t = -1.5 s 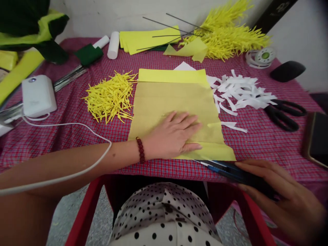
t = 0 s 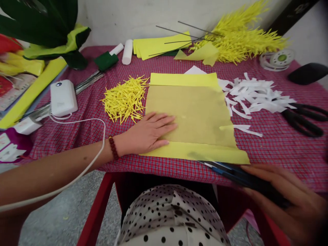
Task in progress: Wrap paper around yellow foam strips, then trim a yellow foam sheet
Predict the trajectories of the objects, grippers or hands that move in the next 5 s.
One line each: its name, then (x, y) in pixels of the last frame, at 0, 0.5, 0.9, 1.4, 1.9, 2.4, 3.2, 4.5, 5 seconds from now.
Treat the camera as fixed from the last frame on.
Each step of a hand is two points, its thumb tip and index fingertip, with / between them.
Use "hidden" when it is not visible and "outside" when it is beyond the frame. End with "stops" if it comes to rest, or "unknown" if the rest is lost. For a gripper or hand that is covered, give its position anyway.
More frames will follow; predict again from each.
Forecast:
blue and black utility knife: (243, 178) (221, 172) (228, 181) (219, 177) (209, 171) (206, 170) (197, 173) (179, 165) (211, 159)
left hand: (169, 144)/(177, 126) (172, 149)/(179, 126) (171, 151)/(179, 126) (171, 145)/(178, 127) (170, 143)/(178, 127) (170, 143)/(178, 127) (170, 143)/(177, 127) (171, 138)/(178, 124) (171, 138)/(178, 124)
right hand: (246, 187)/(241, 168) (224, 178)/(221, 163) (237, 190)/(230, 174) (226, 186)/(218, 170) (215, 179)/(208, 164) (209, 176)/(204, 161) (202, 177)/(196, 162) (184, 169)/(180, 156) unknown

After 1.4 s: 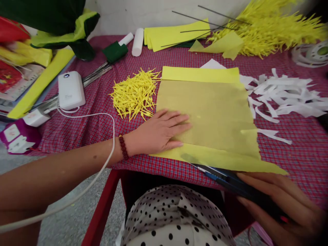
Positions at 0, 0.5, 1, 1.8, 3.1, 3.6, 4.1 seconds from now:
blue and black utility knife: (238, 187) (228, 180) (225, 178) (214, 180) (194, 171) (232, 166) (272, 161)
left hand: (183, 146)/(191, 127) (183, 145)/(191, 127) (182, 144)/(191, 127) (182, 144)/(190, 127) (183, 139)/(191, 124) (183, 139)/(191, 124) (186, 139)/(183, 133)
right hand: (244, 196)/(236, 178) (232, 188)/(226, 171) (226, 184)/(220, 167) (217, 184)/(211, 168) (198, 175)/(193, 159) unknown

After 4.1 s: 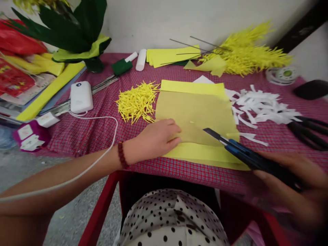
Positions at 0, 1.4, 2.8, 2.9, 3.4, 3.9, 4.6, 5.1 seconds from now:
blue and black utility knife: (251, 158) (262, 133) (246, 122) (246, 122) (246, 122) (257, 128) (267, 139) (267, 139)
large yellow sheet: (195, 118) (193, 119) (189, 118) (188, 116) (190, 119) (193, 118) (192, 122) (196, 121)
narrow yellow strip: (208, 154) (225, 158) (197, 48) (193, 49) (204, 60) stops
left hand: (181, 140)/(179, 135) (214, 164)/(207, 165) (195, 129)/(194, 128) (194, 129)/(193, 128) (194, 128)/(193, 129) (197, 124)/(192, 130) (188, 170)/(189, 156) (166, 148)/(165, 154)
right hand: (256, 166)/(254, 149) (271, 141)/(267, 130) (224, 24)/(220, 20) (221, 31)/(218, 30) (238, 51)/(242, 46) (252, 133)/(242, 123) (235, 161)/(222, 153) (239, 161)/(233, 161)

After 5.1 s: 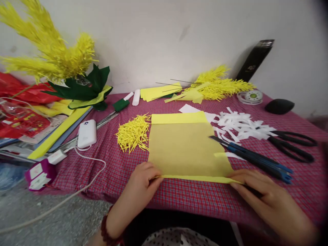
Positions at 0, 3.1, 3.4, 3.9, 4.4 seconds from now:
left hand: (161, 175)/(161, 182) (148, 167)/(152, 160) (150, 166)/(155, 153) (169, 178)/(187, 178) (215, 220)/(208, 180)
right hand: (231, 183)/(228, 183) (229, 171)/(228, 165) (232, 170)/(226, 162) (228, 170)/(220, 172) (236, 193)/(209, 177)

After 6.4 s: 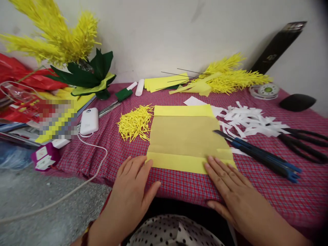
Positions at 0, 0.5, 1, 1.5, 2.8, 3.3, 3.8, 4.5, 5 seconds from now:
blue and black utility knife: (259, 154) (259, 154) (259, 154) (259, 154) (259, 154) hidden hidden (283, 175) (270, 175)
left hand: (157, 181)/(154, 164) (156, 152)/(157, 156) (156, 149)/(156, 153) (151, 158)/(155, 152) (155, 185)/(149, 162) (207, 221)/(203, 179) (214, 216)/(203, 169) (211, 161)/(209, 163) (213, 170)/(211, 177)
right hand: (206, 195)/(206, 166) (206, 197)/(205, 165) (207, 195)/(205, 166) (206, 198)/(205, 166) (218, 197)/(218, 166) unknown

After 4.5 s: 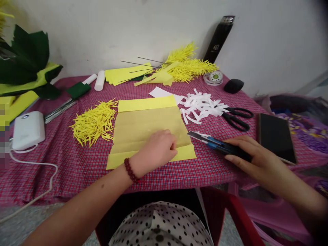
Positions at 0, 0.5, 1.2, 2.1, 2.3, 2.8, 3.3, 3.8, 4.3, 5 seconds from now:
blue and black utility knife: (224, 147) (218, 149) (220, 158) (227, 164) (229, 168) (230, 162) (220, 164) (220, 166) (212, 171) (207, 170)
left hand: (173, 148)/(172, 151) (173, 158)/(171, 164) (174, 152)/(172, 158) (183, 179)/(189, 148) (183, 179)/(188, 148) unknown
right hand: (225, 154)/(222, 145) (221, 154)/(216, 143) (224, 163)/(214, 151) (231, 171)/(221, 157) (236, 177)/(226, 161) (235, 171)/(227, 156) (221, 170)/(216, 158) (224, 175)/(219, 161) (218, 180)/(212, 164) (211, 176)/(207, 162)

